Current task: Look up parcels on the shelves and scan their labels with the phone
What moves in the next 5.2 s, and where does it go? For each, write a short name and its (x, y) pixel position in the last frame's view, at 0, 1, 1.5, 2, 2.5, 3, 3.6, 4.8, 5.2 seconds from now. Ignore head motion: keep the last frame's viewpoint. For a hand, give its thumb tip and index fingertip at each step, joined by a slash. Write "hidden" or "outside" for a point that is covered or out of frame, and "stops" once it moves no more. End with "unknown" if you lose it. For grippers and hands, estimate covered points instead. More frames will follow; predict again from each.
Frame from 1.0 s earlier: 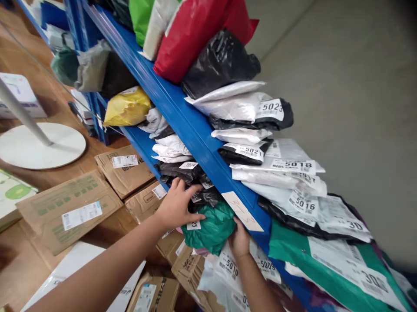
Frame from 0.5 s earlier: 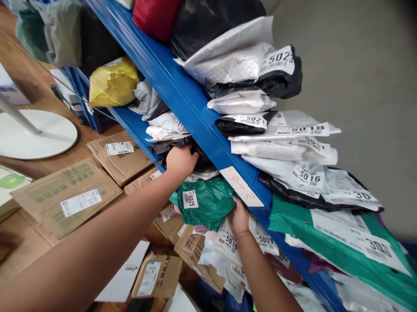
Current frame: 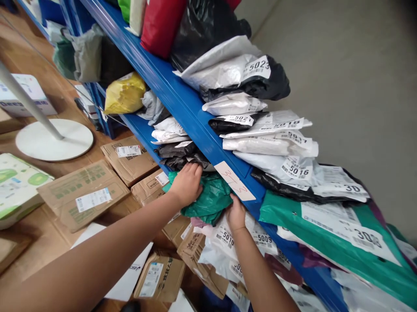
bright green parcel 5025: (207, 199) (209, 199) (202, 194) (202, 195) (209, 179) (212, 180) (201, 186) (198, 179) (198, 179)
dark green parcel 5024: hidden hidden hidden hidden (205, 202) (211, 187) (210, 191) (199, 185) (199, 185)
mauve plastic parcel: (198, 223) (198, 223) (198, 223) (198, 223) (198, 223) (201, 205) (209, 207) (197, 204) (190, 191)
left hand: (201, 184)/(202, 173) (203, 206)/(207, 185) (209, 214)/(215, 207) (211, 231)/(220, 214) (196, 173)/(209, 168) (190, 191)/(203, 183) (201, 216)/(203, 193) (207, 220)/(214, 221) (195, 218)/(202, 201)
right hand: (223, 196)/(224, 192) (226, 195)/(228, 193) (225, 193)/(227, 189) (228, 190)/(231, 185) (217, 196)/(218, 180) (220, 189)/(217, 185) (216, 187)/(216, 187) (231, 204)/(231, 186) (228, 200)/(225, 195)

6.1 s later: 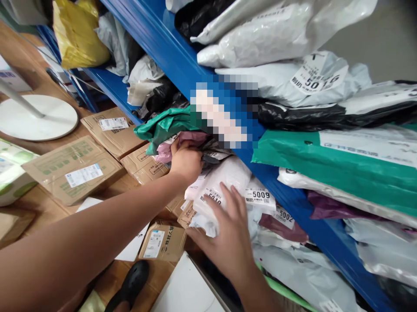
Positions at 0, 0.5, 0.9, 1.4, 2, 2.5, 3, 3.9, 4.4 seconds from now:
mauve plastic parcel: (179, 144) (179, 148) (182, 153) stops
white parcel 5010: (218, 185) (224, 190) (223, 186) (226, 176) (218, 181) (220, 180) (219, 177) (221, 179) (223, 179)
pale gray parcel 5005: (205, 221) (205, 221) (205, 221) (227, 220) (225, 214) hidden hidden hidden hidden
white parcel 5009: (259, 195) (259, 195) (259, 195) (259, 195) (259, 196) (252, 190) (253, 188) (254, 190) (256, 190)
white parcel 4009: hidden hidden hidden (280, 240) (280, 240) (280, 240) (280, 240) (263, 232) (258, 230)
left hand: (201, 158)/(202, 160) (202, 168)/(207, 164) (213, 216)/(219, 179) (209, 187)/(217, 174) (233, 220)/(235, 206) (240, 220)/(246, 195) (231, 209)/(246, 195) (234, 211)/(248, 195) (240, 217)/(246, 193)
right hand: (201, 214)/(209, 193) (217, 204)/(243, 201) (205, 205)/(231, 194) (228, 230)/(240, 241) (220, 236)/(221, 232) (239, 230)/(250, 213) (274, 223)/(280, 223) (282, 240)/(299, 237) (283, 236)/(289, 229)

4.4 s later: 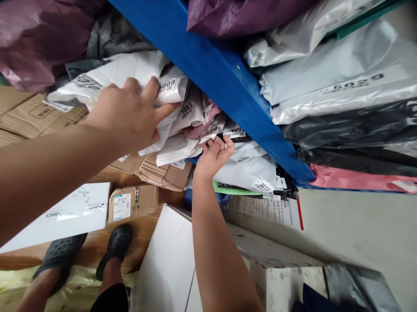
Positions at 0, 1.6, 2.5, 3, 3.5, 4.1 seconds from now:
white parcel 5010: (114, 76) (119, 86) (119, 86) (119, 86) hidden hidden
dusky pink parcel 5002: (203, 120) (203, 120) (203, 108) (200, 118) stops
white parcel 3021: (244, 152) (226, 152) (236, 150) (241, 152) (238, 151) (236, 149)
pale gray parcel 3017: (248, 172) (248, 172) (248, 172) (240, 173) (240, 169) (237, 167)
left hand: (165, 132)/(171, 105) (173, 133)/(180, 105) (218, 154)/(227, 139) (231, 135)/(244, 135) unknown
right hand: (218, 142)/(224, 134) (248, 141)/(251, 143) (230, 160)/(229, 167) (258, 179)/(258, 177) (227, 167)/(255, 160) (262, 161)/(264, 162)

